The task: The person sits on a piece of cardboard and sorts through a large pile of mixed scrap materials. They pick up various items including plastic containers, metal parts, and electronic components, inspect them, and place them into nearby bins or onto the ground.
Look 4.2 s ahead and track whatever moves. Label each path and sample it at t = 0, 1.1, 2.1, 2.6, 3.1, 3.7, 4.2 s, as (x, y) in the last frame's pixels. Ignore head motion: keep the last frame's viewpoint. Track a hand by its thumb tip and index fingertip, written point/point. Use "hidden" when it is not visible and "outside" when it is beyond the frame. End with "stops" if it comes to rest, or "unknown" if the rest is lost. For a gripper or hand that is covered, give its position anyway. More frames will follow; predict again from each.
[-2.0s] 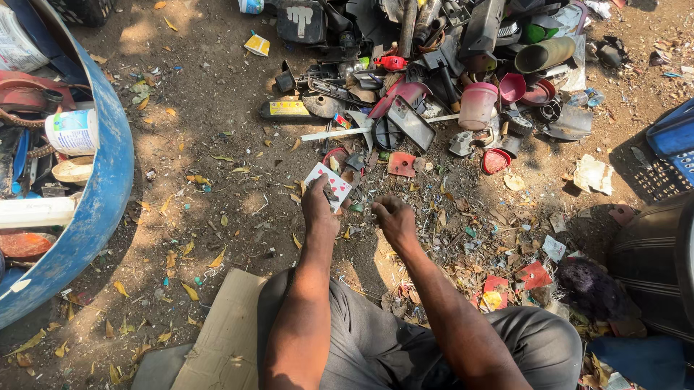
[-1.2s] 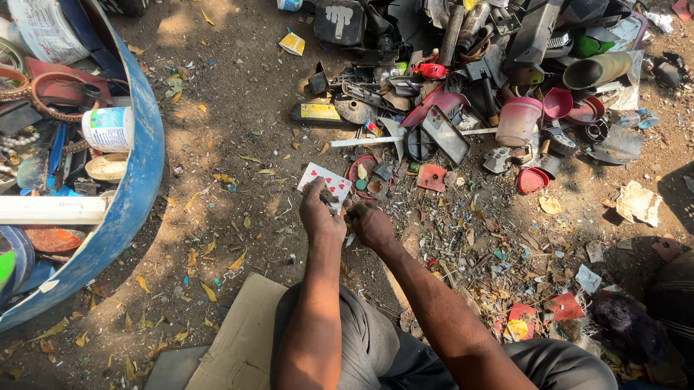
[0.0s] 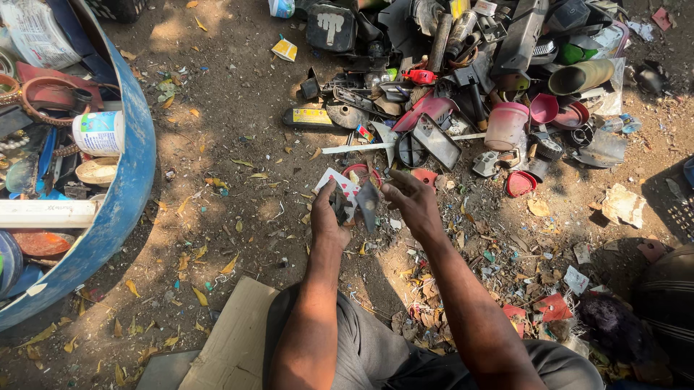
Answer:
playing card with dark plastic scraps: (338, 193) (334, 189) (358, 193) (358, 201) (366, 198) (357, 204) (360, 204)
clump of dry leaves and debris: (434, 303) (448, 307) (503, 315) (557, 299) outside outside outside
left hand: (329, 183)/(339, 183) (332, 182)/(336, 180) (361, 185)/(363, 183) (360, 193)/(361, 189) (369, 193)/(369, 188) (360, 197)/(360, 195) (364, 195)/(365, 190)
right hand: (389, 192)/(396, 179) (417, 262)/(410, 255) (413, 331)/(396, 311) (502, 331)/(488, 305) outside (441, 281)/(429, 257) (571, 323)/(574, 305)

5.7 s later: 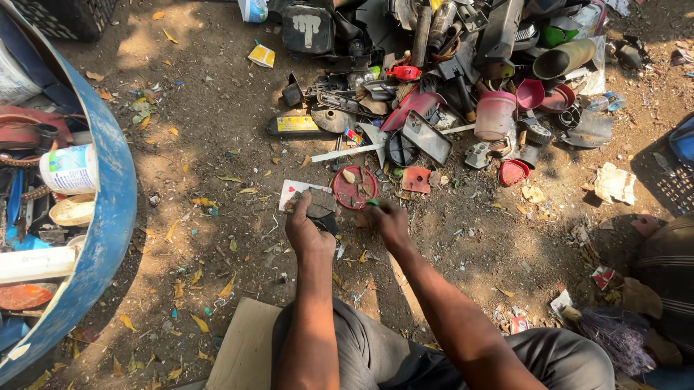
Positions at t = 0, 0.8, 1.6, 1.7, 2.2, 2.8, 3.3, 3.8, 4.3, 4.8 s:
playing card with dark plastic scraps: (309, 203) (331, 205) (332, 204) (329, 199) (313, 216) (330, 217) (310, 211) hidden hidden hidden
round red plastic lid: (355, 186) (365, 198) (451, 245) (452, 246) outside outside outside hidden hidden hidden
left hand: (303, 195)/(306, 193) (330, 194)/(331, 190) (331, 190)/(332, 188) (330, 191)/(329, 189) (320, 206)/(327, 211) (324, 212)/(334, 212) (304, 205)/(308, 202) outside (410, 230)/(406, 234) (402, 240)/(392, 225)
right hand: (370, 209)/(367, 207) (376, 203)/(395, 194) (464, 257)/(479, 233) (465, 259)/(483, 238) outside outside (485, 266)/(484, 252) (421, 256)/(421, 253) (422, 276)/(423, 265) (420, 290)/(411, 268)

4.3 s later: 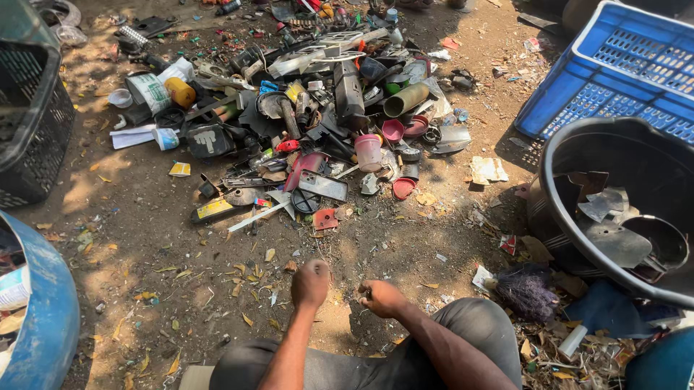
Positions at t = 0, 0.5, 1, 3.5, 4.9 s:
white slotted plastic piece: hidden hidden hidden (242, 103) (302, 218)
bunch of mixed plastic scrap: (287, 103) (287, 103) (287, 103) (290, 111) (363, 218)
left hand: (323, 264)/(325, 270) (332, 278)/(322, 268) (330, 275)/(325, 271) (253, 116)/(240, 114) (328, 241)/(322, 227)
right hand: (360, 304)/(360, 294) (365, 318)/(352, 301) (405, 252)/(409, 234) unknown

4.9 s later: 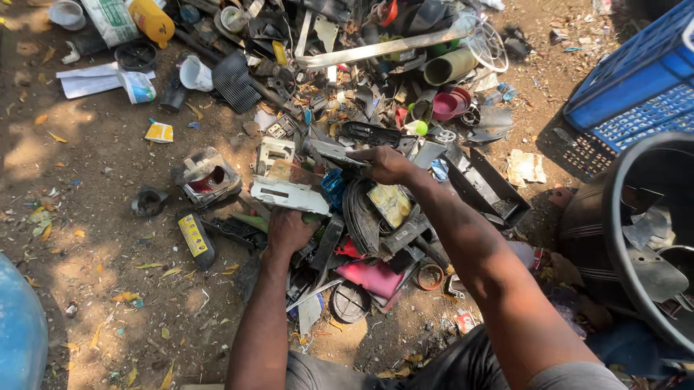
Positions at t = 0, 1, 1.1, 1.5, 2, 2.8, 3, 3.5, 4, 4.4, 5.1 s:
flat gray plastic panel: hidden (415, 323) (435, 337) outside (441, 330) (437, 304) (429, 306) (365, 326) outside outside outside
white slotted plastic piece: (290, 196) (309, 368) stops
L-shaped gray bar: hidden (254, 229) (254, 229) (254, 229) (254, 229) (254, 229) (254, 229) (254, 229) (254, 229) (239, 223) (311, 251)
left hand: (319, 222)/(313, 204) (371, 293)/(366, 272) (382, 304)/(385, 287) (408, 339)/(431, 334) (292, 281)/(279, 266) (368, 316)/(378, 302) (362, 300)/(364, 292) (310, 274)/(307, 280) (217, 239)/(212, 227) (237, 260)/(220, 256) (249, 283)/(265, 274)
right hand: (367, 169)/(354, 153) (418, 289)/(414, 279) (442, 292)/(427, 281) (467, 284)/(462, 267) (431, 270)/(428, 262) (451, 236)/(436, 243) (446, 241)/(432, 243) (438, 247)/(433, 237) (414, 254)/(411, 246) (390, 278)/(394, 248) (379, 289)/(381, 267)

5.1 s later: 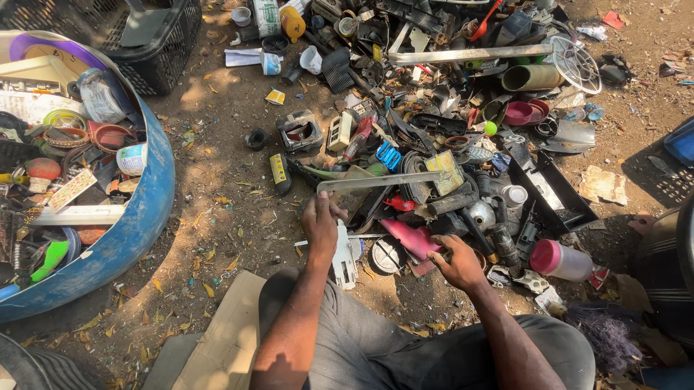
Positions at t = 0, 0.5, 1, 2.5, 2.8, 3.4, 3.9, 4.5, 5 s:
translucent jar with pink lid: (561, 260) (561, 260) (561, 260) (561, 260) (561, 260) (561, 260) (526, 211) (426, 274) (375, 280)
white slotted plastic piece: (344, 258) (344, 258) (344, 258) (422, 287) (421, 276) (435, 251) (425, 224) (404, 252) (363, 332)
L-shaped gray bar: (380, 181) (407, 247) (432, 220) (442, 219) stops
brownish translucent phone case: (352, 186) (352, 186) (336, 174) (336, 190) (326, 192) stops
left hand: (326, 197)/(338, 201) (364, 214)/(367, 218) (336, 197)/(331, 194) (347, 209)/(346, 206) (408, 261)/(405, 243) (411, 266)/(405, 258) (416, 248)/(419, 237) (419, 275)/(423, 249) (345, 280)/(362, 269)
right hand: (430, 253)/(436, 236) (430, 254)/(431, 242) (447, 244)/(444, 243) (428, 293)/(429, 284) (431, 279)/(429, 271) (457, 242)/(477, 213) (516, 225)/(548, 207) (437, 270)/(423, 253) (438, 261)/(406, 244)

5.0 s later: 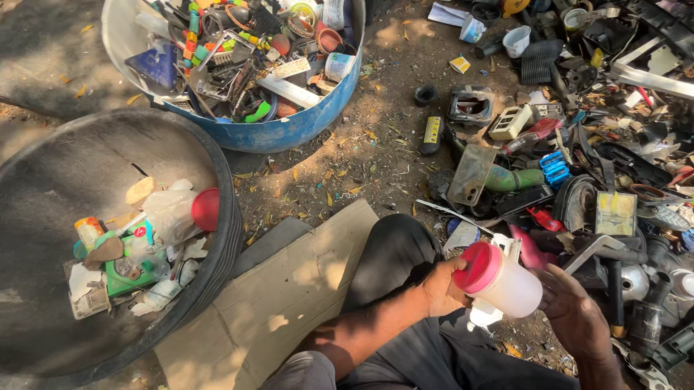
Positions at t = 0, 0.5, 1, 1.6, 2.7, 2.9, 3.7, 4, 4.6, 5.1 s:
translucent jar with pink lid: (499, 280) (162, 215) hidden hidden hidden hidden hidden hidden hidden hidden
white slotted plastic piece: (485, 312) (216, 183) (179, 200) hidden hidden hidden hidden hidden hidden hidden
brownish translucent phone case: (472, 173) (472, 173) (472, 173) (476, 170) (462, 246) (458, 249) (473, 262) stops
green bent pipe: (513, 179) (513, 179) (513, 179) (536, 179) outside hidden hidden hidden hidden hidden
long black plastic tray: outside outside outside outside outside outside outside (558, 236) (571, 262) (485, 16)
left hand: (464, 262)/(484, 262) (219, 202)/(250, 171) (181, 189)/(198, 169) (515, 186)/(528, 166) (504, 285)/(522, 253) (494, 286)/(514, 262) (552, 288)/(555, 263) (548, 244)/(549, 234) (553, 259)/(558, 256) (456, 41)/(473, 55)
right hand: (587, 300)/(550, 266) (574, 291)/(567, 273) (575, 298)/(574, 285) (533, 308)/(542, 296) outside outside outside (550, 326)/(573, 308) (564, 314)/(562, 298) (590, 311)/(587, 299)

